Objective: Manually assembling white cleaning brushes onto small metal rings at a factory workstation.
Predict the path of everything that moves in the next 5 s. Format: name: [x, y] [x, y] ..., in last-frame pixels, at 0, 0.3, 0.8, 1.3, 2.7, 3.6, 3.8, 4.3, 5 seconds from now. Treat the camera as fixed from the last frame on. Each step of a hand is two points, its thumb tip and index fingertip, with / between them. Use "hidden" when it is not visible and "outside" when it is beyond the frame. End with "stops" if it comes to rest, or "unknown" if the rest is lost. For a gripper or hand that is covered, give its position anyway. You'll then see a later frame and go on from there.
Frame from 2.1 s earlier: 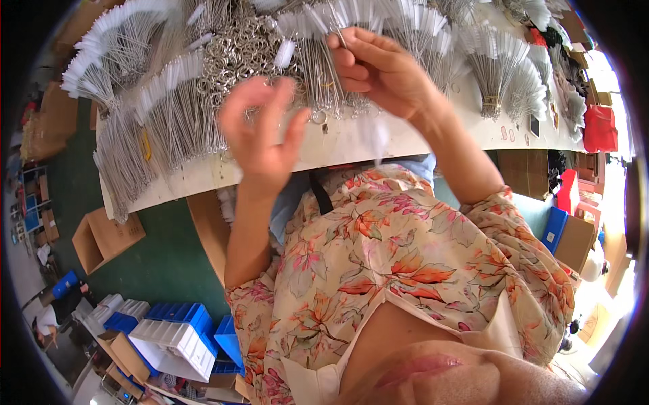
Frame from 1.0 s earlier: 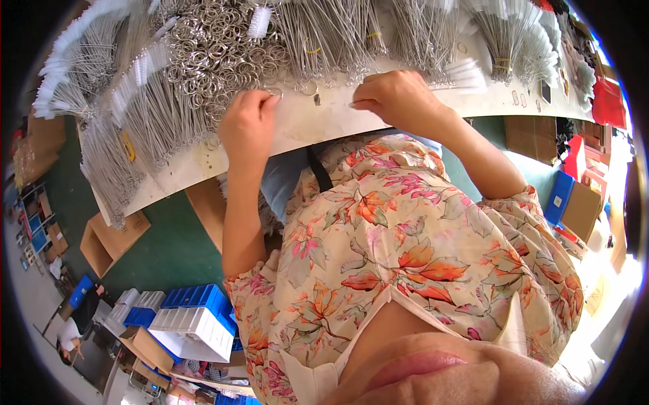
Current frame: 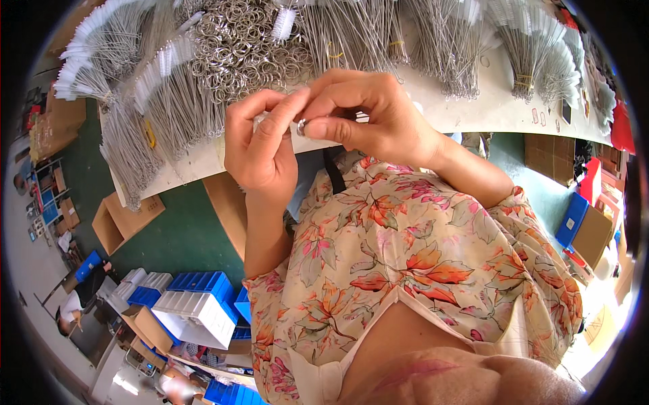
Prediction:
bunch of white wire brushes: [361, 115] [421, 79] [297, 109] [285, 116] [395, 113] [383, 118] stops
small metal ring: [298, 109] [298, 121] [276, 121] [277, 118] [316, 134] stops
bunch of white wire brushes: hidden hidden hidden hidden hidden hidden [421, 5] [484, 22] hidden
left hand: [284, 103]/[283, 87] [286, 118]/[295, 99] [276, 132]/[244, 97] [275, 127]/[252, 93] [122, 152]/[120, 157] [98, 143]/[97, 140] [159, 105]/[153, 110] [144, 121]/[145, 130] [154, 78]/[163, 66]
right hand: [315, 133]/[309, 124] [335, 145]/[320, 137] [303, 114]/[298, 118] [287, 119]/[287, 122] [339, 132]/[327, 129] [369, 12]/[376, 8] outside [482, 27]/[484, 27] [556, 23]/[547, 23]

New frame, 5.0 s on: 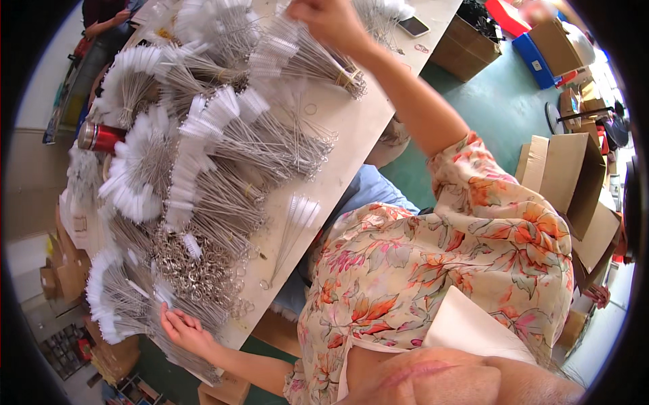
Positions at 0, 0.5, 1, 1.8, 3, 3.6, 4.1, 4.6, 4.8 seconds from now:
bunch of white wire brushes: [292, 235] [292, 235] [292, 235] [292, 235] [299, 222] [302, 202] [263, 269] [269, 263] [275, 260]
small metal ring: [265, 285] [265, 285] hidden hidden [270, 287] [254, 285] [237, 299] [227, 281] [228, 282]
bunch of white wire brushes: hidden hidden hidden [253, 235] [381, 117] [303, 222] [271, 280] [237, 275] [243, 275]
left hand: [166, 313]/[164, 302] [207, 309]/[213, 301] [211, 274]/[206, 259] [250, 252]/[224, 238] [276, 279]/[265, 282] [256, 282]/[257, 283] [236, 298]/[230, 289] [235, 284]/[215, 277] [232, 283]/[213, 273]
right hand: [285, 15]/[289, 21] [351, 6]/[358, 2] outside [203, 189]/[197, 202] [346, 165]/[350, 166] [278, 278]/[275, 277] [262, 285]/[267, 283] [225, 274]/[233, 276] [234, 277]/[236, 275]

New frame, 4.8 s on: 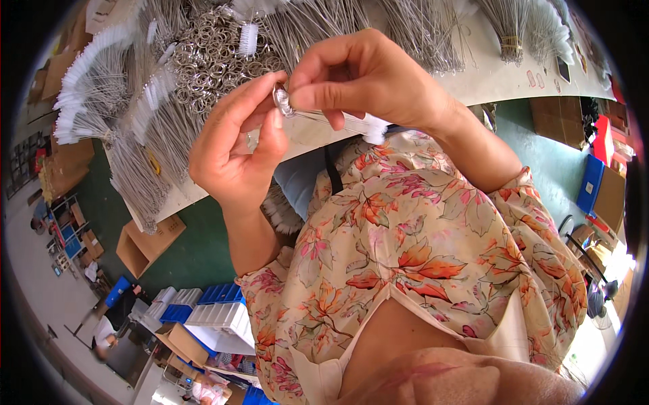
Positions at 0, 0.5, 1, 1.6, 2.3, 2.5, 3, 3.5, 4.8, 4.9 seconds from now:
bunch of white wire brushes: [345, 119] [317, 137] [295, 149] [245, 198] [275, 213] [278, 206] hidden hidden hidden hidden
small metal ring: [281, 99] [270, 117] [255, 133] [202, 184] hidden hidden hidden hidden hidden hidden
bunch of white wire brushes: [309, 106] [303, 117] [288, 133] [257, 194] [275, 212] [278, 206] hidden hidden hidden hidden
left hand: [273, 109]/[262, 76] [264, 108]/[267, 96] [227, 131]/[239, 110] [188, 197]/[193, 178] [296, 183]/[295, 182] [302, 188]/[300, 178] [187, 230]/[191, 213] [71, 112]/[67, 128] [124, 51]/[128, 56] [123, 53]/[126, 59]
right hand: [297, 99]/[293, 99] [306, 114]/[301, 116] [290, 126]/[283, 125] [235, 186]/[228, 175] [301, 131]/[298, 126] [302, 128]/[300, 123] [297, 171]/[293, 167] [366, 74]/[360, 69] outside outside

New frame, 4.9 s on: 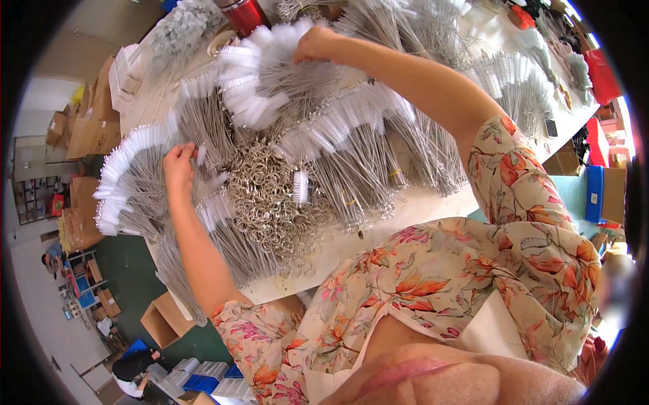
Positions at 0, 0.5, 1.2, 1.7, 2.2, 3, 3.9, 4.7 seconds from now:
bunch of white wire brushes: [195, 157] [112, 172] [201, 249] [240, 265] [254, 291] [255, 257] [361, 195] [446, 167]
left hand: [190, 141]/[194, 147] [128, 164]/[124, 158] [206, 254]/[212, 248] [243, 266]/[242, 250] [250, 290]/[256, 275] [256, 253]/[265, 243] [324, 234]/[277, 229] [330, 216]/[323, 211]
right hand: [291, 63]/[300, 61] outside [453, 1]/[459, 3] outside [376, 5]/outside outside [344, 198]/[341, 204] [400, 194]/[397, 190]

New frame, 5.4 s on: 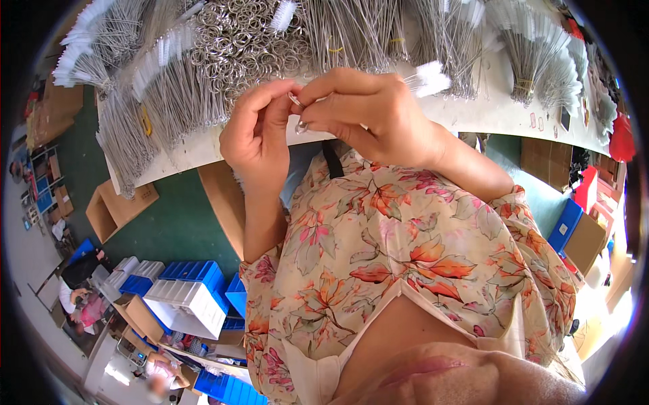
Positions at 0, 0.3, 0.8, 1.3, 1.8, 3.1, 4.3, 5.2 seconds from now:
bunch of white wire brushes: [406, 86] [417, 73] [299, 88] [299, 110] [314, 107] [375, 102] stops
small metal ring: [294, 99] [293, 105] [284, 94] [271, 104] [278, 106] [315, 118] stops
bunch of white wire brushes: hidden hidden hidden hidden hidden hidden [142, 101] [142, 79]
left hand: [283, 96]/[284, 83] [285, 110]/[282, 82] [280, 108]/[266, 73] [263, 114]/[260, 80] [267, 115]/[261, 84] [119, 138]/[116, 139] [153, 100]/[151, 101] [146, 94]/[154, 86]
right hand: [324, 125]/[313, 116] [333, 133]/[315, 124] [300, 91]/[287, 97] [295, 109]/[287, 107] [294, 100]/[288, 91] [349, 60]/[344, 53] [468, 39]/[474, 39] [567, 72]/[559, 70]

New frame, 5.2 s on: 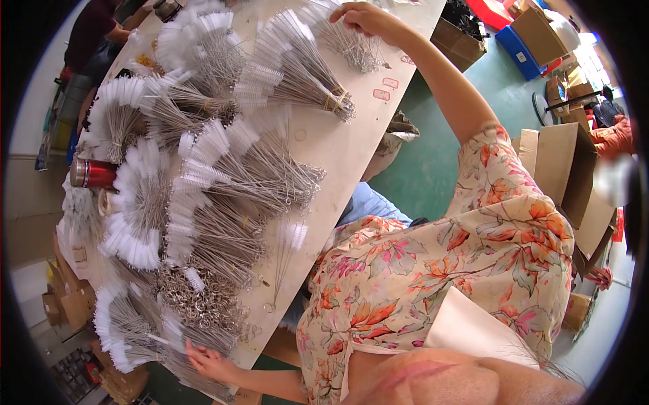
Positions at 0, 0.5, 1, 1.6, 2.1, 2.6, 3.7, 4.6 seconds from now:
bunch of white wire brushes: [286, 258] [286, 258] [286, 258] [286, 258] [287, 251] [288, 245] [250, 278] [253, 279]
small metal ring: [269, 308] [269, 308] [269, 308] [269, 308] [266, 303] [263, 298] [218, 314] [217, 307]
bunch of white wire brushes: [177, 346] [184, 337] [186, 237] [239, 241] [293, 279] [323, 211] [224, 296] [230, 298]
left hand: [187, 353]/[187, 344] [194, 345]/[196, 334] [220, 239]/[211, 230] [225, 293]/[171, 298] [273, 295]/[261, 293] [269, 293]/[266, 296] [224, 302]/[200, 297] [224, 302]/[200, 295]
right hand: [335, 22]/[334, 29] [321, 1]/outside [199, 251]/[195, 251] [231, 247]/[234, 255] [271, 290]/[283, 292] [306, 251]/[301, 250] [215, 297]/[220, 295] [228, 299]/[227, 296]

